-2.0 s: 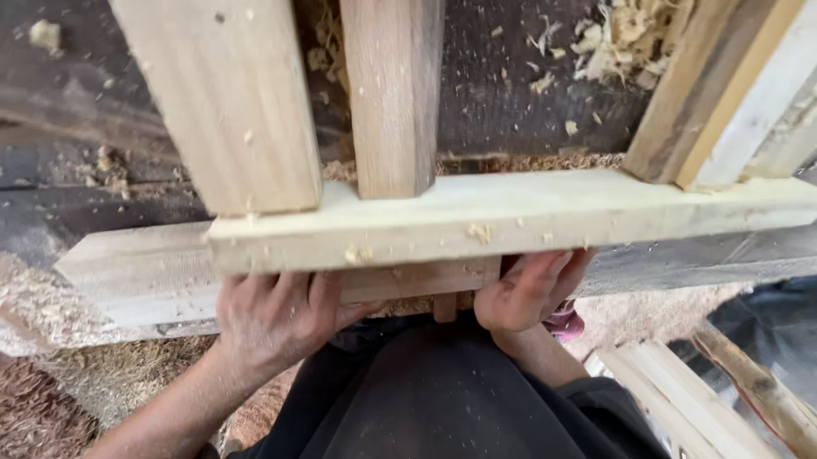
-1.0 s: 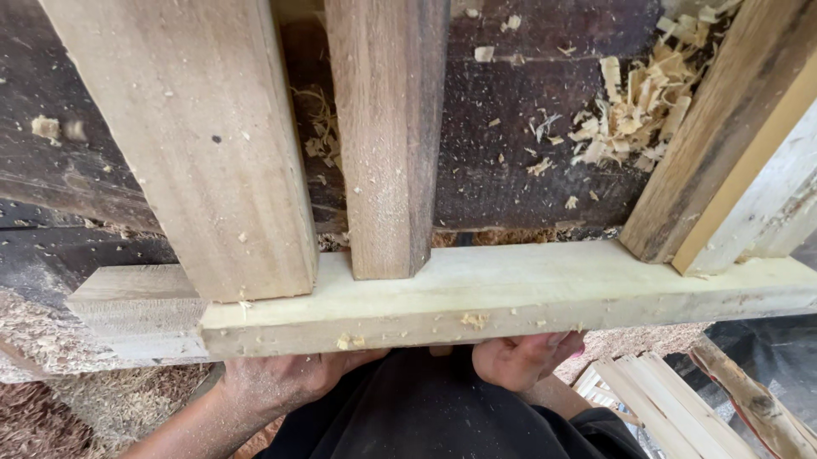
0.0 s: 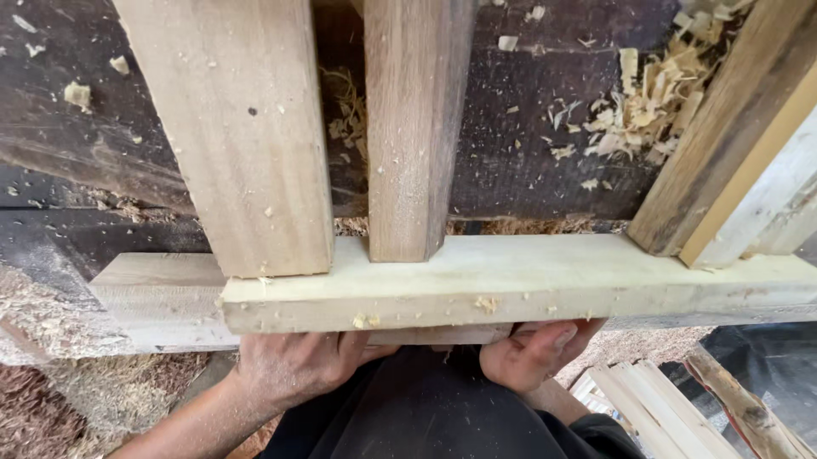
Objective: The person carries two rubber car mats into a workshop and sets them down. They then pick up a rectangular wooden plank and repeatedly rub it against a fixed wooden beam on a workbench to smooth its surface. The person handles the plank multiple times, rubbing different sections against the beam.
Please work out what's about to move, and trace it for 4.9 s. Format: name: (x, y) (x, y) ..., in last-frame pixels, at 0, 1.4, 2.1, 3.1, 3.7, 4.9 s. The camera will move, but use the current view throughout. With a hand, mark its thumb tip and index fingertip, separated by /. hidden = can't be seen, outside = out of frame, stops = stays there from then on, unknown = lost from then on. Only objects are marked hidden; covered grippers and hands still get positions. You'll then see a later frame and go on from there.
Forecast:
rectangular wooden plank with a slot: (185, 306) (188, 296) (308, 314) (188, 296) (346, 310) (354, 329)
left hand: (388, 337)/(372, 285) (397, 333)/(377, 277) (406, 321)/(376, 268) (405, 328)/(403, 277) (405, 341)/(388, 280) (385, 338)/(343, 280)
right hand: (534, 334)/(579, 315) (549, 325)/(611, 298) (526, 304)/(595, 296) (532, 298)/(602, 298) (593, 326)/(587, 283) (583, 317)/(626, 312)

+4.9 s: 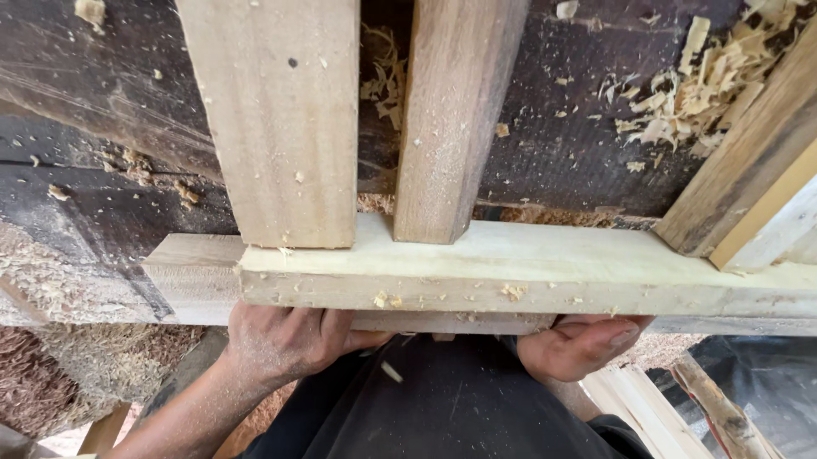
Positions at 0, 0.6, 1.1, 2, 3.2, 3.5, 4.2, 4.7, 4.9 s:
rectangular wooden plank with a slot: (357, 319) (358, 321) (372, 325) (372, 317) (355, 289) (344, 306) (323, 285) (307, 285) (303, 292)
left hand: (387, 329)/(350, 268) (386, 326)/(353, 268) (399, 348)/(363, 264) (401, 333)/(361, 276) (374, 318)/(340, 239) (375, 323)/(341, 239) (367, 329)/(324, 240) (355, 315)/(307, 237) (350, 323)/(304, 239)
right hand: (586, 321)/(630, 319) (563, 297)/(632, 314) (608, 335)/(661, 283) (568, 315)/(645, 313) (586, 291)/(651, 265) (545, 308)/(621, 292) (539, 334)/(603, 292) (551, 265)/(561, 258) (537, 302)/(584, 297)

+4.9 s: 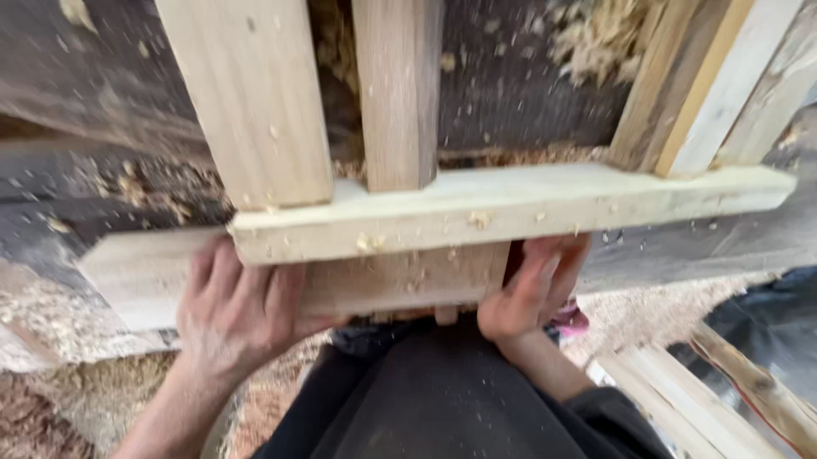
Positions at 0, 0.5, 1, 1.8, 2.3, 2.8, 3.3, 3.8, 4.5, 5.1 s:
rectangular wooden plank with a slot: (300, 280) (295, 280) (289, 285) (282, 262) (365, 266) (288, 275) (360, 268) (329, 290) (358, 276) (317, 301)
left hand: (349, 308)/(294, 231) (339, 302)/(281, 231) (340, 309)/(277, 239) (334, 303)/(274, 212) (400, 304)/(357, 225) (341, 305)/(289, 237) (393, 306)/(367, 239) (368, 295)/(343, 236) (394, 296)/(370, 233) (352, 326)/(321, 260)
right hand: (523, 263)/(563, 247) (540, 244)/(590, 213) (523, 268)/(556, 244) (538, 241)/(580, 205) (599, 235)/(638, 188) (519, 243)/(547, 225) (587, 251)/(634, 222) (525, 249)/(577, 239) (566, 260)/(612, 232) (521, 278)/(513, 260)

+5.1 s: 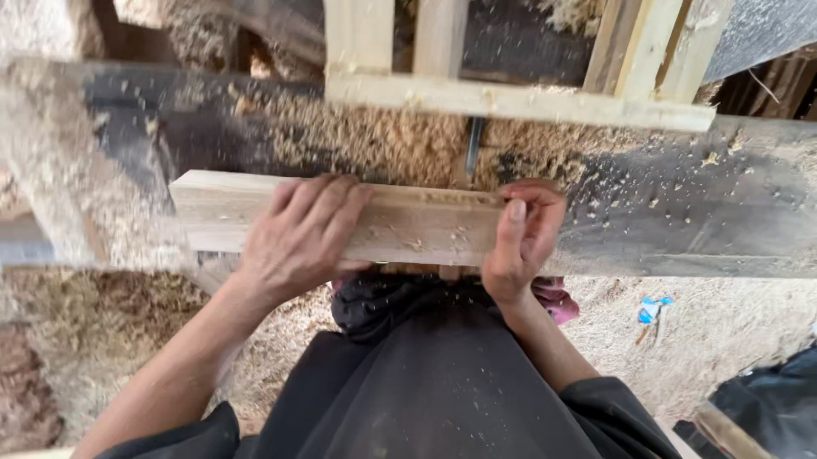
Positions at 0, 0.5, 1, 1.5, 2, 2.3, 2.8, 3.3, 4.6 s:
rectangular wooden plank with a slot: (345, 223) (355, 310) (187, 322) (194, 288) stops
rectangular wooden plank with pencil lines: hidden hidden (208, 224) (208, 224) (218, 224) (216, 219) (124, 375) (235, 439) (383, 454)
left hand: (369, 261)/(355, 183) (376, 324)/(334, 335) (189, 321)/(158, 342) (257, 232)/(238, 244) (268, 235)/(236, 254) (264, 222)/(247, 238) (198, 415)/(208, 352) (249, 456)/outside outside/(323, 378)
right hand: (521, 202)/(515, 191) (553, 353)/(517, 303) (474, 315)/(472, 308) (515, 307)/(515, 301) (506, 309)/(512, 301) (489, 311)/(494, 307) (329, 388)/(323, 370) (295, 396)/(273, 342) (491, 389)/(494, 362)

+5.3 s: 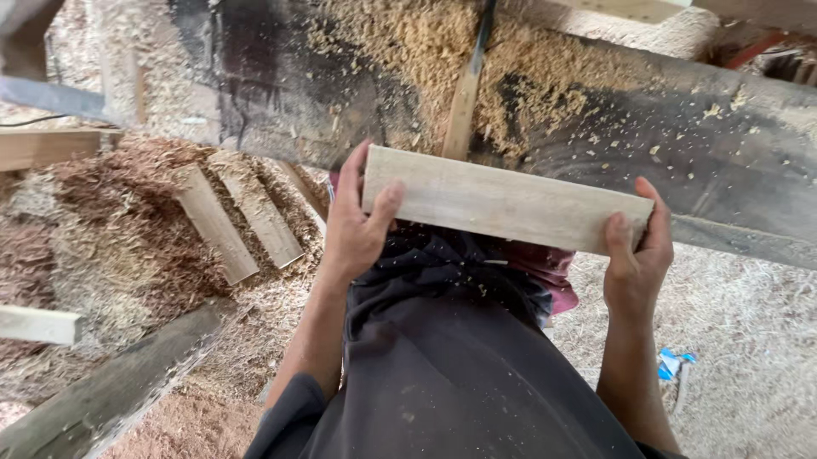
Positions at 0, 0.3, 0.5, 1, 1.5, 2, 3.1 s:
rectangular wooden plank with pencil lines: (506, 201) (538, 157) (527, 129) (521, 48) (514, 34) (522, 38) (535, 44)
left hand: (396, 186)/(370, 147) (436, 153)/(391, 100) (422, 133)/(383, 87) (393, 72)/(406, 67) (385, 60)/(399, 63) (385, 57)/(399, 61) (403, 70)/(408, 64)
right hand: (619, 213)/(645, 181) (653, 166)/(669, 149) (643, 144)/(680, 126) (489, 163)/(545, 100) (495, 156)/(548, 99) (498, 156)/(549, 94) (509, 151)/(557, 92)

